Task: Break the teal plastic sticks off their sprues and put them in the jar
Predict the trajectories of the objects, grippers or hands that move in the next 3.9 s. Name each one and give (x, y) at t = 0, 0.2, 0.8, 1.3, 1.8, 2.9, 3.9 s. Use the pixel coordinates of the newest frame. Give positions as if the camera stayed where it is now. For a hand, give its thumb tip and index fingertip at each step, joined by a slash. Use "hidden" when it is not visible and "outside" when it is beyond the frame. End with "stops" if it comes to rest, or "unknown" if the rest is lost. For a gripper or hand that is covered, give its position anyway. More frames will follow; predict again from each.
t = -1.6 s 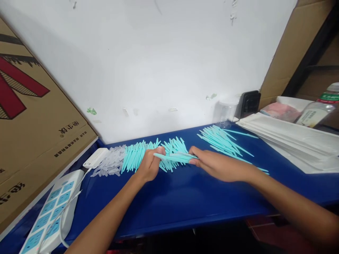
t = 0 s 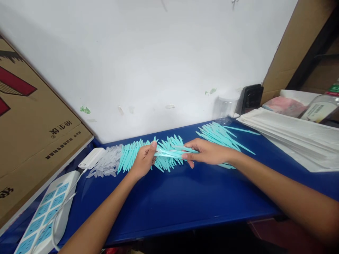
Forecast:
bunch of teal plastic sticks: (176, 152) (176, 151) (194, 138) (193, 139) (194, 136) (181, 166) (191, 139)
left hand: (156, 143)/(151, 157) (157, 143)/(150, 157) (110, 138)/(106, 146) (103, 142)/(97, 149) (110, 140)/(103, 144) (177, 161)/(169, 175) (104, 146)/(99, 153)
right hand: (183, 160)/(191, 167) (183, 157)/(191, 166) (186, 144)/(194, 153) (186, 143)/(192, 151) (187, 140)/(194, 150) (178, 160)/(182, 172) (188, 139)/(191, 148)

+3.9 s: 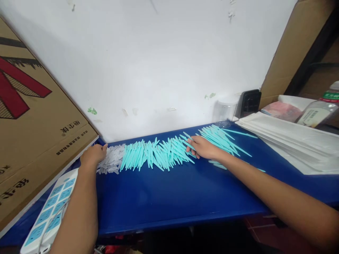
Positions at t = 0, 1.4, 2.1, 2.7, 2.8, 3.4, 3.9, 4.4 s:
bunch of teal plastic sticks: hidden hidden hidden hidden (214, 133) (192, 128) (180, 153) (181, 160)
left hand: (108, 145)/(104, 152) (138, 139)/(135, 144) (105, 148)/(104, 149) (126, 140)/(124, 141) (130, 139)/(128, 141) (152, 141)/(153, 138) (163, 150)/(157, 161) (175, 161)/(171, 167)
right hand: (187, 140)/(190, 148) (188, 136)/(190, 146) (197, 130)/(198, 135) (210, 140)/(216, 140) (211, 137)/(216, 138) (194, 131)/(196, 139) (184, 158)/(191, 167) (180, 166)/(188, 175)

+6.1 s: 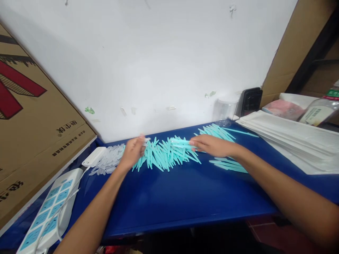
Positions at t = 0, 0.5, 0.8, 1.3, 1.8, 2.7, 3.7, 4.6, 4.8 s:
bunch of teal plastic sticks: (185, 144) (191, 139) (192, 142) (193, 145) hidden hidden hidden hidden hidden
bunch of teal plastic sticks: hidden hidden hidden hidden hidden hidden (207, 137) (184, 139) (177, 152)
left hand: (144, 136)/(141, 148) (115, 140)/(110, 148) (112, 143)/(106, 150) (110, 147)/(105, 151) (120, 140)/(117, 142) (122, 136)/(119, 142) (104, 147)/(99, 152) (150, 140)/(151, 143) (168, 150)/(166, 159)
right hand: (188, 144)/(194, 153) (192, 138)/(196, 146) (190, 143)/(190, 143) (195, 157)/(191, 142) (195, 140)/(197, 146) (189, 138)/(192, 145) (207, 145)/(210, 145) (187, 143)/(192, 149) (181, 154)/(185, 161)

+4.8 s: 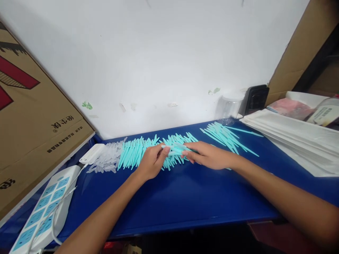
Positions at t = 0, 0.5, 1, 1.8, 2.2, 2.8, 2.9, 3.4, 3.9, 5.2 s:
bunch of teal plastic sticks: (179, 150) (177, 151) (177, 148) (176, 147) (177, 148) (184, 157) (184, 157) (179, 155) (177, 149) (194, 141)
left hand: (169, 149)/(167, 158) (171, 149)/(168, 160) (164, 144)/(161, 156) (158, 140)/(151, 151) (160, 141)/(152, 153) (171, 150)/(166, 162) (172, 151)/(167, 163) (164, 144)/(160, 157) (161, 141)/(156, 153) (132, 135)/(130, 144)
right hand: (183, 153)/(187, 161) (179, 156)/(187, 164) (181, 150)/(191, 160) (181, 152)/(186, 160) (183, 145)/(190, 155) (177, 156)/(190, 163) (177, 158)/(192, 165) (179, 158)/(187, 165) (179, 155)/(187, 162) (193, 141)/(198, 148)

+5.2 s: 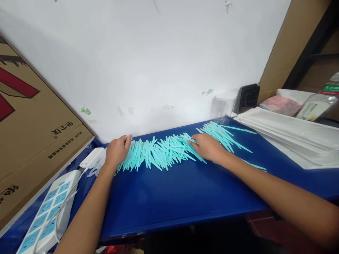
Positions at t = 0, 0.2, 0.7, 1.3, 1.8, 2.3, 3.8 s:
bunch of teal plastic sticks: (191, 140) (191, 143) (192, 138) (186, 142) (180, 145) (176, 151) (174, 150)
left hand: (131, 137)/(128, 146) (129, 138)/(126, 147) (116, 145)/(110, 153) (139, 137)/(138, 137) (168, 153)/(165, 161) (171, 156)/(168, 162) (167, 148)/(160, 161)
right hand: (189, 141)/(195, 147) (187, 143)/(197, 150) (191, 139)/(196, 141) (184, 140)/(188, 152) (181, 140)/(177, 143) (178, 151)/(182, 151) (177, 153)/(185, 160)

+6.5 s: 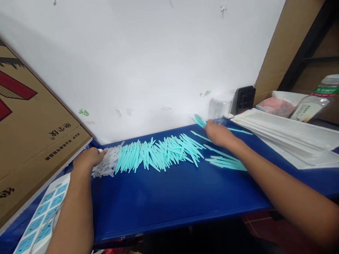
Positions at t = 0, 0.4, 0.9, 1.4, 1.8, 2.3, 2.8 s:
bunch of teal plastic sticks: (204, 124) (176, 145) (171, 159) (169, 155) (174, 146) stops
left hand: (111, 146)/(100, 155) (149, 143)/(153, 148) (162, 150)/(155, 164) (157, 146)/(153, 163) (134, 136)/(133, 154) (148, 137)/(148, 149) (157, 144)/(156, 151)
right hand: (203, 132)/(206, 129) (181, 153)/(188, 154) (172, 166)/(179, 168) (172, 158)/(177, 167) (179, 147)/(185, 156) (177, 146)/(184, 154) (176, 147)/(182, 155)

